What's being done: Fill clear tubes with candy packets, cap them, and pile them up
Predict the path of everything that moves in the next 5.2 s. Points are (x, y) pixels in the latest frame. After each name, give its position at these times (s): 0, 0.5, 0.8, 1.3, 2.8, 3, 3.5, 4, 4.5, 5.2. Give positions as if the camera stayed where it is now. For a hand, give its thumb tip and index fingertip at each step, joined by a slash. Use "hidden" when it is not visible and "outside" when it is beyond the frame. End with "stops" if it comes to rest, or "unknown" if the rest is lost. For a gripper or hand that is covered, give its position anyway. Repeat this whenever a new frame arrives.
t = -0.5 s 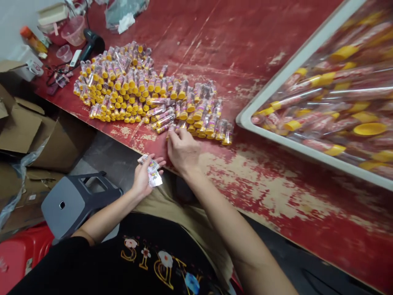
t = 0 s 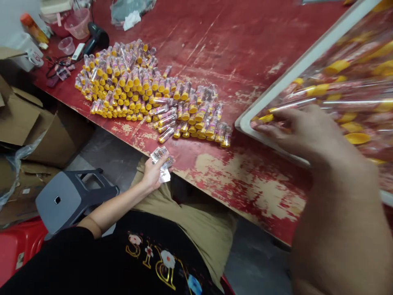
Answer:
clear tube with yellow cap: hidden (221, 179) (237, 183) (256, 192) (236, 182) (236, 181) (233, 130) (228, 126) stops
clear tube with yellow cap: hidden hidden hidden hidden hidden hidden hidden (289, 121) (240, 178) (247, 197)
bunch of printed plastic packets: (163, 164) (184, 172) (194, 174) (203, 177) (210, 179) (211, 180) (191, 172) (193, 167) (202, 169) (207, 180)
left hand: (171, 151)/(166, 153) (203, 161)/(193, 161) (215, 158)/(201, 163) (222, 163)/(212, 163) (249, 186)/(226, 163) (251, 190)/(226, 161) (195, 150)/(201, 154) (203, 147)/(203, 152) (219, 155)/(209, 158) (226, 159)/(217, 166)

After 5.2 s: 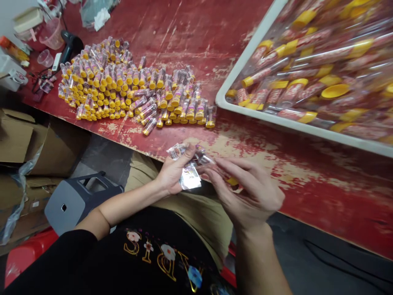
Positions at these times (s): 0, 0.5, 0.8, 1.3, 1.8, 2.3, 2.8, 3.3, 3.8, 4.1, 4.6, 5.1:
clear tube with yellow cap: (222, 175) (224, 166) (220, 176) (225, 179) (234, 170) (229, 176) (226, 175) (215, 169) (210, 163) (197, 146) hidden hidden
bunch of printed plastic packets: (187, 166) (183, 160) (186, 164) (186, 165) (186, 167) (184, 166) (186, 168) (191, 170) (188, 167) (180, 155) (169, 155) (178, 163)
left hand: (201, 142)/(195, 150) (197, 143)/(191, 144) (202, 149)/(196, 149) (206, 146)/(194, 151) (200, 148)/(192, 152) (207, 148)/(194, 154) (205, 147)/(196, 155) (223, 166)/(209, 150) (218, 161)/(203, 142) (200, 138)/(187, 127) (168, 132)/(176, 136) (192, 139)/(186, 146)
right hand: (207, 171)/(213, 159) (226, 173)/(234, 158) (209, 159)/(212, 157) (212, 161)/(212, 161) (234, 167)/(243, 161) (233, 182)/(249, 173) (239, 185)/(248, 176) (219, 183)/(229, 171) (214, 174)/(222, 165) (205, 153)/(207, 145) (242, 90)/(268, 75) (189, 151)/(195, 153)

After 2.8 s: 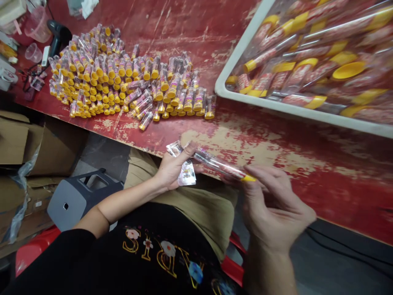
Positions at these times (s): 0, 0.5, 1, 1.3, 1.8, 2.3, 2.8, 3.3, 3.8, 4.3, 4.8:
clear tube with yellow cap: (226, 169) (214, 163) (209, 157) (194, 140) hidden hidden hidden hidden hidden hidden hidden
clear tube with yellow cap: hidden hidden hidden hidden hidden (210, 153) (218, 159) (233, 167) (212, 176) (225, 170) (233, 172)
bunch of printed plastic packets: (184, 163) (189, 166) (186, 163) (178, 150) (166, 151) (176, 159) (179, 157) (182, 159) (181, 160) (184, 162) (186, 163)
left hand: (203, 141)/(194, 149) (222, 161)/(208, 143) (217, 156)/(202, 135) (198, 131)/(185, 120) (165, 127)/(173, 130) (189, 133)/(184, 141) (186, 128)/(182, 142) (193, 136)/(189, 145) (198, 136)/(186, 150) (204, 142)/(192, 153) (207, 143)/(197, 148)
right hand: (239, 179)/(249, 170) (219, 177)/(229, 166) (213, 168)/(222, 159) (204, 147)/(205, 138) (243, 76)/(271, 57) (186, 146)/(194, 147) (210, 164)/(223, 145) (223, 169)/(232, 159) (206, 155)/(204, 164) (250, 148)/(232, 160) (265, 157)/(251, 167)

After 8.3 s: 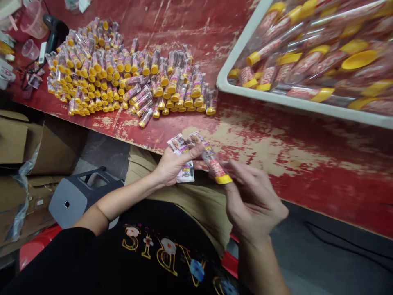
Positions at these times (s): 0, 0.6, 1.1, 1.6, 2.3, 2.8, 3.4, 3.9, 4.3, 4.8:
clear tube with yellow cap: (212, 161) (214, 158) (200, 83) hidden hidden hidden hidden hidden hidden hidden
clear tube with yellow cap: hidden hidden hidden hidden hidden hidden (223, 157) (246, 153) (253, 163) (216, 159)
bunch of printed plastic packets: (182, 157) (189, 163) (175, 155) (176, 153) (183, 147) (193, 145) (192, 156) (189, 164) (187, 166) (187, 168)
left hand: (213, 146)/(199, 146) (226, 164)/(213, 135) (176, 135)/(184, 131) (175, 123)/(191, 123) (186, 120)/(194, 123) (198, 120)/(192, 135) (201, 132)/(193, 142) (206, 136)/(199, 147) (203, 134)/(199, 152) (208, 144)/(200, 147)
right hand: (221, 179)/(229, 161) (220, 170)/(231, 159) (200, 97)/(198, 89) (255, 60)/(260, 42) (190, 137)/(193, 132) (320, 53)/(369, 0) (217, 135)/(210, 146) (248, 151)/(261, 150) (262, 164)/(266, 158) (231, 174)/(234, 158)

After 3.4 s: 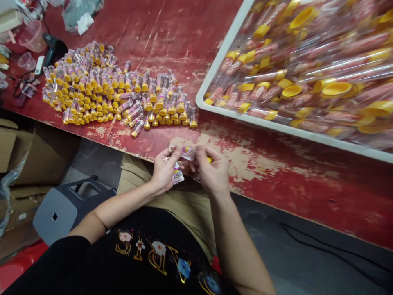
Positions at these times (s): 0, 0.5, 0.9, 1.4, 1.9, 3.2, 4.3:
clear tube with yellow cap: (205, 165) (222, 161) (228, 169) (199, 166) (192, 161) hidden hidden
clear tube with yellow cap: hidden hidden hidden hidden hidden (193, 156) (204, 170)
bunch of printed plastic packets: (180, 164) (178, 170) (176, 172) (176, 174) (176, 177) (164, 159) (176, 164)
left hand: (186, 143)/(180, 151) (190, 146)/(186, 156) (188, 145)/(186, 160) (191, 153)/(186, 155) (198, 165)/(194, 145) (170, 139)/(165, 143) (184, 148)/(179, 153)
right hand: (200, 145)/(195, 155) (223, 159)/(233, 158) (233, 170)/(238, 165) (212, 179)/(213, 165) (199, 171)/(203, 163) (177, 153)/(183, 150) (184, 159)/(190, 153)

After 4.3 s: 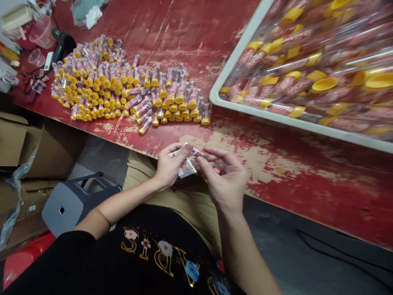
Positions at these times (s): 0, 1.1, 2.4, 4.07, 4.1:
clear tube with yellow cap: (216, 170) (237, 176) (207, 160) hidden hidden
bunch of printed plastic packets: (187, 162) (188, 164) (186, 175) (180, 152) (180, 153)
left hand: (197, 145)/(189, 150) (194, 137)/(188, 152) (212, 161)/(205, 145) (181, 125)/(178, 130) (181, 125)/(179, 130)
right hand: (195, 157)/(201, 151) (228, 171)/(227, 160) (210, 173)/(218, 161) (241, 64)/(230, 73) (241, 64)/(230, 73)

